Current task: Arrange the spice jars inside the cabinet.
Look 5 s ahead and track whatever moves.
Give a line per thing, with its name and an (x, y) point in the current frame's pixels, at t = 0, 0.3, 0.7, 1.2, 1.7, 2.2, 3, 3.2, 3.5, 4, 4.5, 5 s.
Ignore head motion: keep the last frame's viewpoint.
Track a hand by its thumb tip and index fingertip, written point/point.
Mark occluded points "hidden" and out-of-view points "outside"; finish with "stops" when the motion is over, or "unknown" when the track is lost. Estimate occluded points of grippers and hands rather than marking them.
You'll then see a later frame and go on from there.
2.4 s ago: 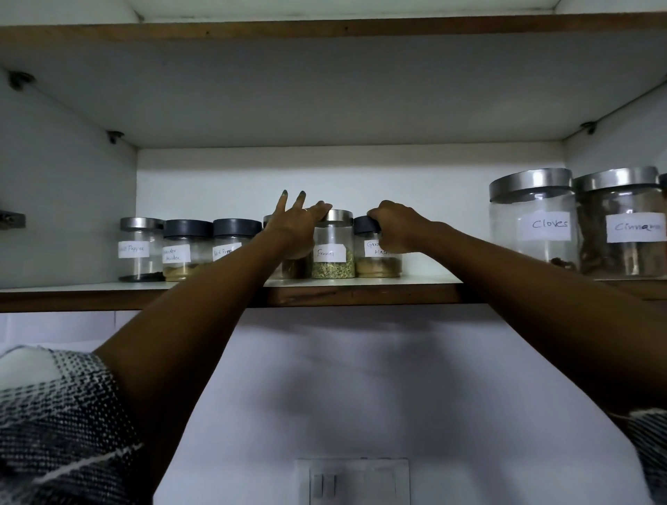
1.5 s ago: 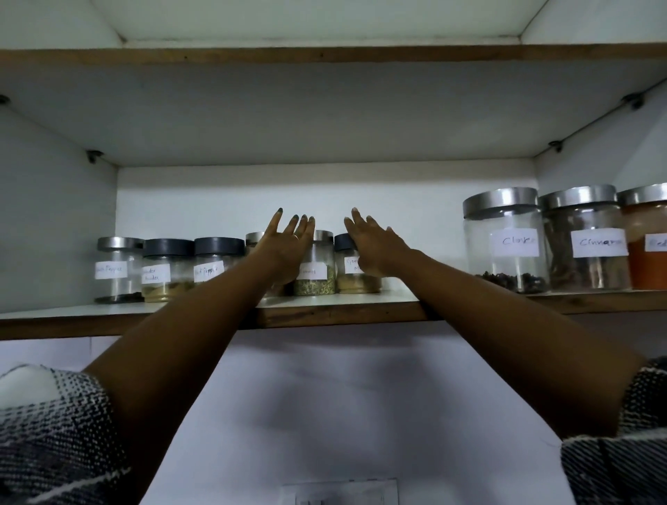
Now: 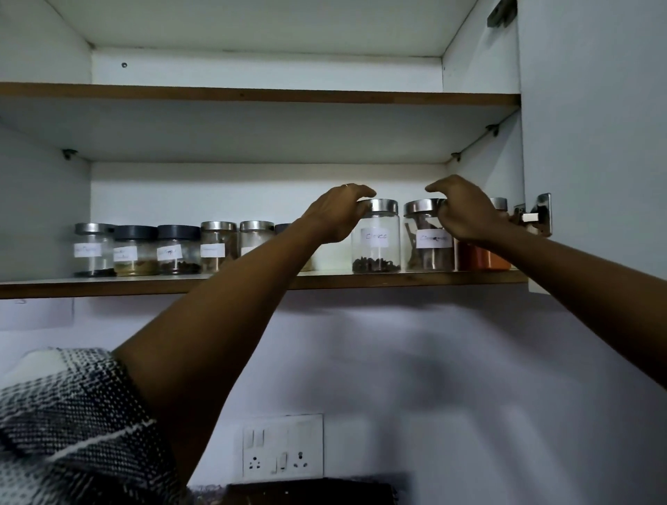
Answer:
cloves jar: (375, 236) (379, 236) (375, 237) (357, 241) (340, 243) stops
cinnamon jar: (428, 236) (432, 237) (422, 238) (399, 241) (376, 243) (365, 246) stops
red chilli powder jar: (488, 245) (488, 245) (488, 245) (488, 245) (488, 245) (488, 245) (488, 245) (488, 245) (488, 245) (488, 245) (483, 237) (474, 238)
left hand: (367, 199)/(371, 188) (381, 198)/(382, 200) (376, 202)/(379, 200) (355, 211)/(360, 209) (339, 218)/(343, 215) (323, 223)/(331, 220) (309, 237)/(332, 204) (314, 226)/(332, 193) (323, 218)/(349, 193) (386, 205)/(402, 196) (448, 216)/(461, 192) (439, 218)/(458, 196)
right hand: (446, 208)/(431, 186) (454, 213)/(430, 192) (443, 216)/(419, 194) (415, 224)/(398, 208) (378, 231)/(377, 230) (366, 236)/(361, 232) (374, 247)/(356, 215) (374, 235)/(360, 204) (377, 228)/(366, 220) (438, 185)/(434, 190) (513, 207)/(496, 198) (506, 215)/(488, 211)

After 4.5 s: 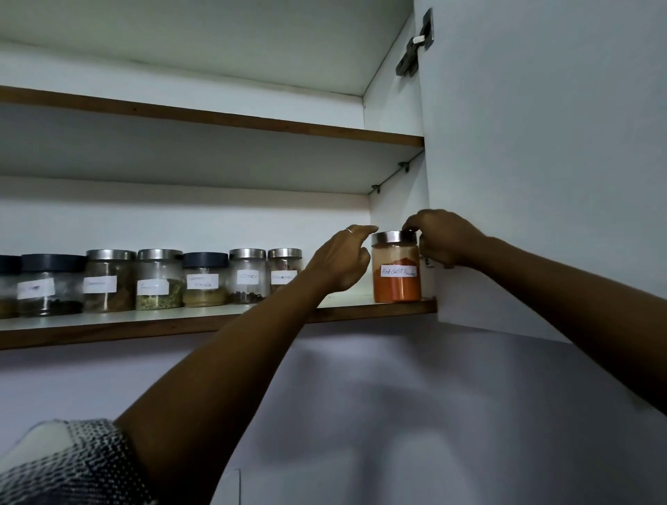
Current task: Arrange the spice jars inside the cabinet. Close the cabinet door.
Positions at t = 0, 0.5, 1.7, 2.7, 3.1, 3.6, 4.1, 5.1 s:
red chilli powder jar: (396, 267) (388, 268) (334, 273) stops
wooden cabinet door with sticker mark: (547, 156) (547, 156) (547, 156) (547, 156) (547, 156) (547, 156) (547, 156) outside
left hand: (361, 247)/(373, 223) (354, 248)/(373, 227) (310, 266)/(323, 244) (320, 251)/(320, 231) (284, 243)/(286, 220) (253, 270)/(254, 214) outside/(311, 275) unknown
right hand: (419, 239)/(406, 230) (415, 246)/(400, 242) (348, 262)/(345, 257) (354, 241)/(353, 230) (340, 238)/(338, 228) (331, 251)/(321, 198) (491, 258)/(420, 116) unknown

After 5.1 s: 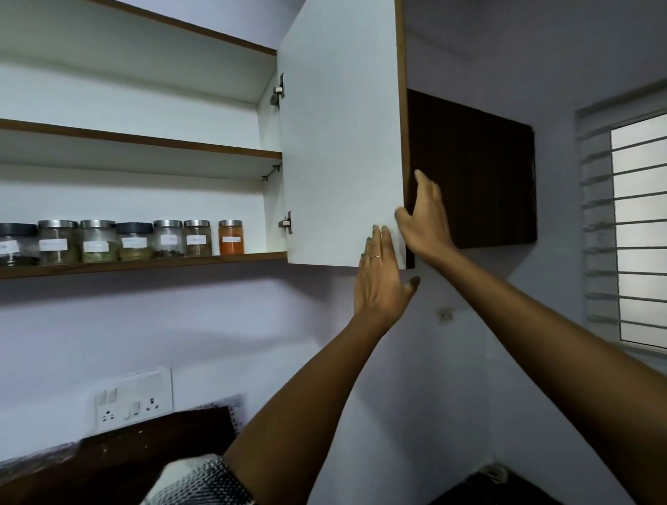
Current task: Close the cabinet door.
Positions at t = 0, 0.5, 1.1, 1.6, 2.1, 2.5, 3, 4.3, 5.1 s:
wooden cabinet door with sticker mark: (344, 135) (341, 132) (315, 134) (273, 126) (243, 149) (229, 150) (216, 158) (214, 167) (203, 155)
left hand: (417, 271)/(382, 225) (404, 263)/(374, 223) (343, 261)/(324, 229) (257, 278)/(240, 245) (157, 284)/(158, 270) (128, 284)/(130, 264) (102, 277)/(91, 253) (129, 283)/(110, 245) (121, 291)/(112, 254)
right hand: (402, 205)/(419, 169) (396, 210)/(411, 172) (330, 201)/(347, 164) (221, 207)/(238, 164) (146, 226)/(149, 176) (116, 231)/(118, 187) (91, 250)/(108, 218) (151, 287)/(141, 247) (149, 283)/(144, 246)

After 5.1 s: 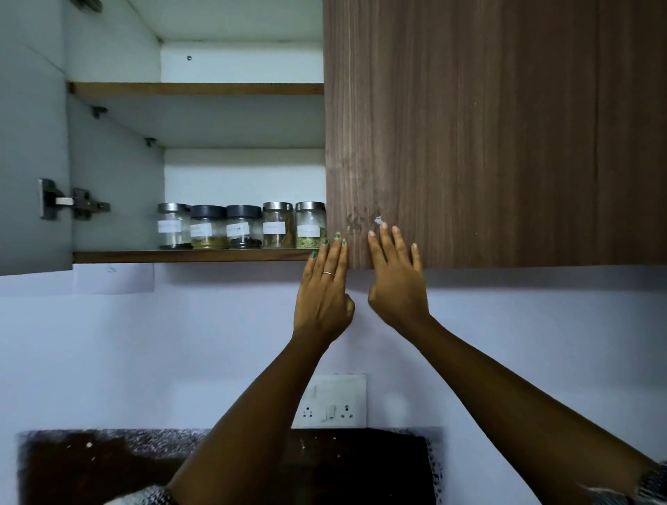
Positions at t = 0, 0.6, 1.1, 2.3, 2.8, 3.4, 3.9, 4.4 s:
plain wooden cabinet door: (33, 135) (33, 135) (33, 135) outside outside outside outside (33, 5)
left hand: (348, 290)/(342, 240) (246, 287)/(244, 261) outside unknown
right hand: (377, 282)/(375, 231) (308, 234)/(303, 222) outside unknown

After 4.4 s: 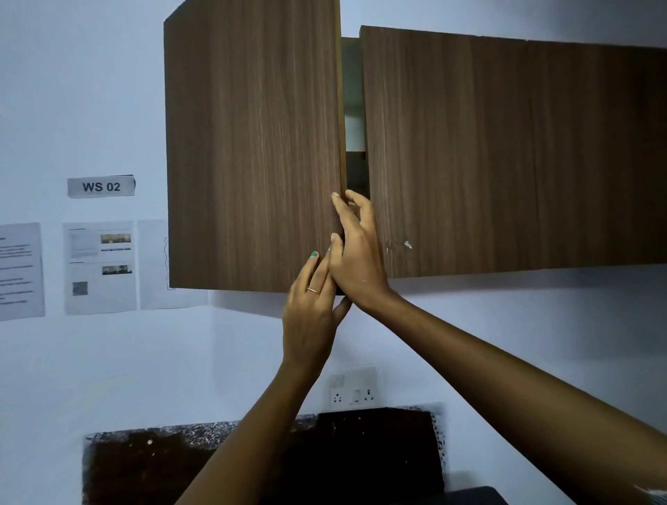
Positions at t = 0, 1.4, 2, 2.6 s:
plain wooden cabinet door: (255, 144) (263, 176) (262, 178) (265, 182)
left hand: (349, 301)/(330, 268) (367, 289)/(362, 260) (371, 291)/(360, 262) (374, 287)/(366, 259)
right hand: (335, 231)/(336, 192) (363, 253)/(368, 226) stops

